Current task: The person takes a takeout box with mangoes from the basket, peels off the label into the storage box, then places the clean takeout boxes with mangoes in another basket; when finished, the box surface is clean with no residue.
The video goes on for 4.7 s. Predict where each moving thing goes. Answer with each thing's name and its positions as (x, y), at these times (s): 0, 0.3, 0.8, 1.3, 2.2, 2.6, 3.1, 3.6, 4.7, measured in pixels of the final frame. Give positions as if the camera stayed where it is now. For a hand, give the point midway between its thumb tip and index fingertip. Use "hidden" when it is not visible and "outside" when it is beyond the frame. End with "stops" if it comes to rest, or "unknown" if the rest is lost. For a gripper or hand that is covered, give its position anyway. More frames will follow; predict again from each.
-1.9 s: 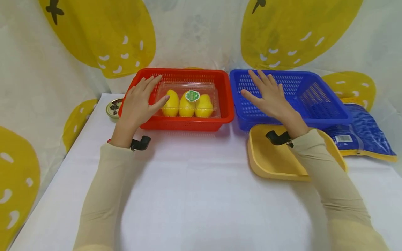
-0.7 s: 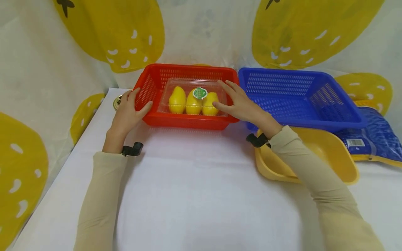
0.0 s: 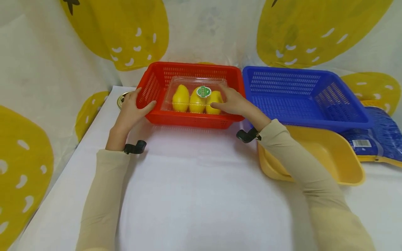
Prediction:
clear plastic takeout box with three mangoes: (195, 96) (194, 96) (193, 96) (190, 96) (191, 96) (193, 95) (194, 90) (190, 85) (191, 79)
round green and white label: (203, 92) (201, 92) (200, 91) (196, 92) (195, 91) (198, 88) (199, 83) (197, 78) (200, 71)
right hand: (218, 93) (217, 96) (216, 93) (217, 91) (221, 86) (224, 84) (225, 81) (225, 76) (231, 69)

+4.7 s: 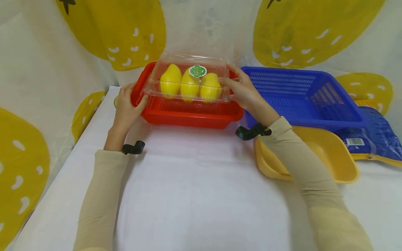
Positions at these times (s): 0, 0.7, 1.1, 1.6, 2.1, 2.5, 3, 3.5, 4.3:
clear plastic takeout box with three mangoes: (188, 79) (192, 83) (191, 84) (193, 89) (196, 100) (199, 107) (203, 122) (209, 134) (209, 148)
round green and white label: (197, 71) (200, 74) (199, 74) (203, 80) (207, 93) (211, 101) (216, 116) (221, 128) (219, 142)
left hand: (145, 89) (154, 80) (158, 83) (160, 89) (161, 104) (162, 113) (166, 127) (167, 136) (171, 148)
right hand: (227, 70) (232, 70) (233, 71) (238, 80) (243, 93) (249, 102) (255, 119) (261, 132) (255, 146)

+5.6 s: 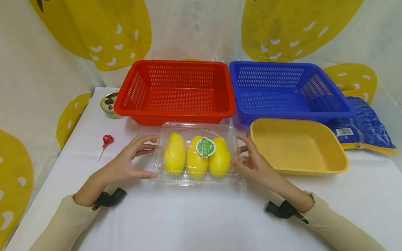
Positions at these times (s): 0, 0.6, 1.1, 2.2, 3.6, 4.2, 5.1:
left hand: (161, 157) (161, 157) (166, 145) (171, 144) stops
right hand: (238, 149) (234, 149) (225, 150) (213, 145) (214, 141) (216, 142) (218, 141)

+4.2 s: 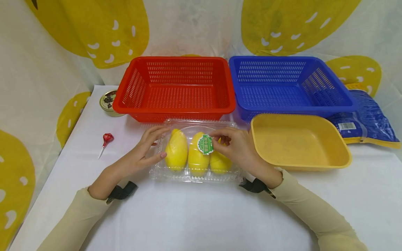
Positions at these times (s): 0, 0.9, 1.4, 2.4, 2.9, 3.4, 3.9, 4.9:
round green and white label: (205, 144) (209, 147) (220, 146) (256, 147) (272, 146) (278, 145) (282, 145) (281, 148)
right hand: (216, 140) (218, 138) (230, 139) (269, 140) (283, 140) (289, 140) (293, 139) (296, 135)

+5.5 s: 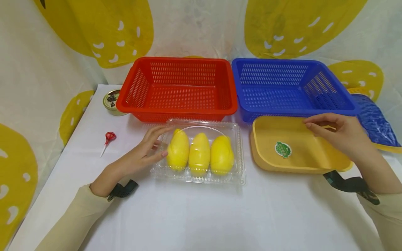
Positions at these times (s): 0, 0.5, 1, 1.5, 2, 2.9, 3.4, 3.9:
clear plastic takeout box with three mangoes: (199, 152) (199, 152) (199, 151) (201, 155) (210, 160) (229, 137) (242, 128) (250, 99)
left hand: (173, 141) (173, 142) (172, 141) (174, 144) (181, 145) (196, 123) (198, 117) (202, 97)
right hand: (311, 126) (327, 110) (343, 107) (348, 105) (357, 106) (357, 109) (352, 108) unknown

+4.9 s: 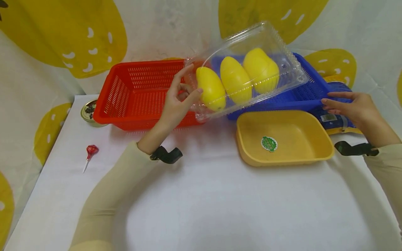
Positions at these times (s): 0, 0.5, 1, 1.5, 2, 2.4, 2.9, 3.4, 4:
clear plastic takeout box with three mangoes: hidden (251, 71) (256, 66) (259, 66) (259, 73) (259, 76) (258, 82) (262, 85) (265, 87)

